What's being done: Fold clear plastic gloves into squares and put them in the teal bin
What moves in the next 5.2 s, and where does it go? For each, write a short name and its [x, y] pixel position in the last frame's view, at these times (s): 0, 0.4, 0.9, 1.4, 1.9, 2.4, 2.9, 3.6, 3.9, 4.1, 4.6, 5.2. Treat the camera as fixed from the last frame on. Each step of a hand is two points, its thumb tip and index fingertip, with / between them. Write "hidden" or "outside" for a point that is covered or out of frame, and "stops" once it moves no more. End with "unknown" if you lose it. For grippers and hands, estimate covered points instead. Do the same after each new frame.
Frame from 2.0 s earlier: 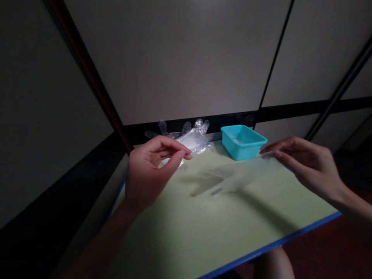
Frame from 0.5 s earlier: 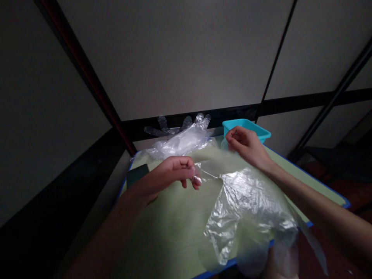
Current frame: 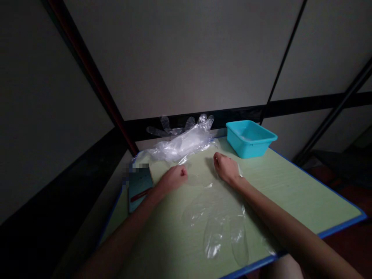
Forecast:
clear plastic glove: [220, 208] [221, 207] [223, 204] [221, 201] [208, 195] [209, 195] [212, 195] [212, 197] [213, 195] [212, 195] [213, 198] [211, 199]
left hand: [187, 176]/[188, 176] [232, 212]/[220, 183] [233, 215]/[221, 187] [226, 218]/[221, 187] [212, 206]/[213, 178] [235, 250]/[241, 209] [238, 261]/[255, 232] unknown
right hand: [217, 160]/[215, 161] [217, 161]/[215, 161] [226, 155]/[224, 155] [226, 157]/[222, 157] [213, 171]/[207, 161] [219, 176]/[217, 161] unknown

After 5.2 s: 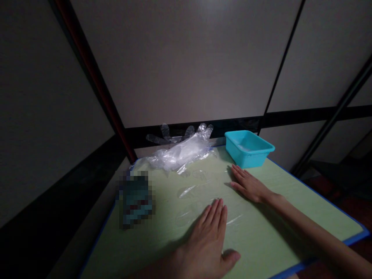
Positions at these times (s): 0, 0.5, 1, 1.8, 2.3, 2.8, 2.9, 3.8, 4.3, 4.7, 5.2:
left hand: [239, 257]/[227, 210] [227, 235]/[226, 203] [201, 186]/[201, 174] [193, 172]/[196, 165] [198, 174]/[201, 177] [210, 198]/[213, 194] [209, 198]/[213, 191] [214, 205]/[224, 201] [214, 205]/[222, 195] stops
right hand: [230, 184]/[230, 168] [207, 183]/[205, 169] [205, 190]/[201, 174] [230, 174]/[227, 166] [234, 170]/[229, 166] [225, 188]/[217, 178] [228, 187]/[219, 180] [235, 179]/[227, 175] [236, 180]/[227, 176] [236, 178]/[228, 171] [236, 177]/[228, 166]

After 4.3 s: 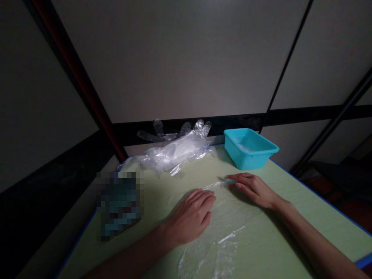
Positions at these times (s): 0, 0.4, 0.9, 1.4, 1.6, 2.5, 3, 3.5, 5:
clear plastic glove: [210, 217] [211, 216] [211, 216] [210, 216] [211, 216] [211, 215] [211, 215] [212, 215] [208, 209]
left hand: [210, 213]/[220, 202] [210, 214]/[217, 201] [210, 215]/[217, 202] [210, 215]/[216, 200] [210, 214]/[214, 198] [210, 214]/[212, 194] [208, 210]/[208, 185] [208, 211]/[207, 184] [207, 236]/[209, 215]
right hand: [237, 185]/[227, 179] [237, 183]/[228, 174] [237, 182]/[228, 168] [237, 180]/[231, 166] [233, 182]/[228, 168] [230, 187]/[224, 173] [229, 190]/[222, 175] [230, 188]/[223, 175] [223, 194]/[219, 172]

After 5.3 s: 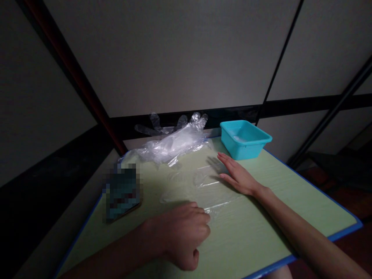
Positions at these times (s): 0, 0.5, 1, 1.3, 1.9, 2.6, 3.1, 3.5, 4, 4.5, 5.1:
clear plastic glove: [201, 193] [200, 192] [201, 192] [201, 191] [201, 191] [198, 191] [201, 190] [198, 189] [204, 188] [208, 190] [220, 199]
left hand: [197, 256]/[197, 245] [198, 212]/[198, 217] [190, 184]/[190, 188] [187, 187]/[191, 186] [217, 231]/[225, 202] [204, 197]/[201, 177] [205, 201]/[202, 177] [198, 194]/[196, 170] [200, 179]/[200, 164] [200, 176]/[200, 164] [216, 195]/[220, 178]
right hand: [220, 177]/[217, 156] [222, 173]/[219, 155] [222, 173]/[219, 156] [221, 175]/[218, 157] [222, 174]/[218, 159] [216, 175]/[215, 160] [229, 189]/[225, 168] [240, 197]/[228, 182] [242, 223]/[225, 205] [242, 235]/[223, 212] [225, 204]/[213, 195]

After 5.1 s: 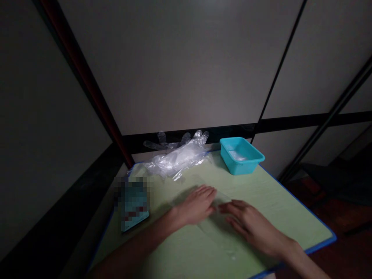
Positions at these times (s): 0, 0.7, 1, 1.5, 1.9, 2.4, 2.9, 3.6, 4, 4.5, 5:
left hand: [216, 210]/[220, 194] outside/[252, 254] outside/[240, 257] [228, 256]/[240, 229] [225, 269]/[237, 240] [231, 260]/[243, 246] [229, 268]/[243, 247] [231, 258]/[242, 247] [232, 258]/[241, 248] [220, 234]/[224, 200] [211, 220]/[211, 193]
right hand: [225, 219]/[215, 211] [211, 184]/[206, 179] [225, 188]/[220, 179] [210, 182]/[204, 174] [206, 184]/[198, 176] [198, 184]/[191, 177] [202, 194]/[196, 180] [193, 195]/[188, 180] [204, 188]/[199, 174] [221, 196]/[212, 179] unknown

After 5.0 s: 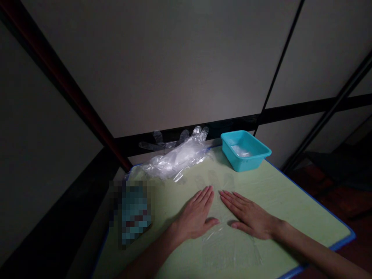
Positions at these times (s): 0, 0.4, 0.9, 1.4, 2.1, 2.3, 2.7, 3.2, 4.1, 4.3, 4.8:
left hand: [218, 222]/[215, 194] [224, 235]/[222, 200] [218, 239]/[223, 207] [209, 235]/[218, 212] [203, 182]/[219, 191] [203, 184]/[220, 192] [194, 176]/[216, 187] [200, 180]/[219, 195] [198, 179]/[216, 193] stops

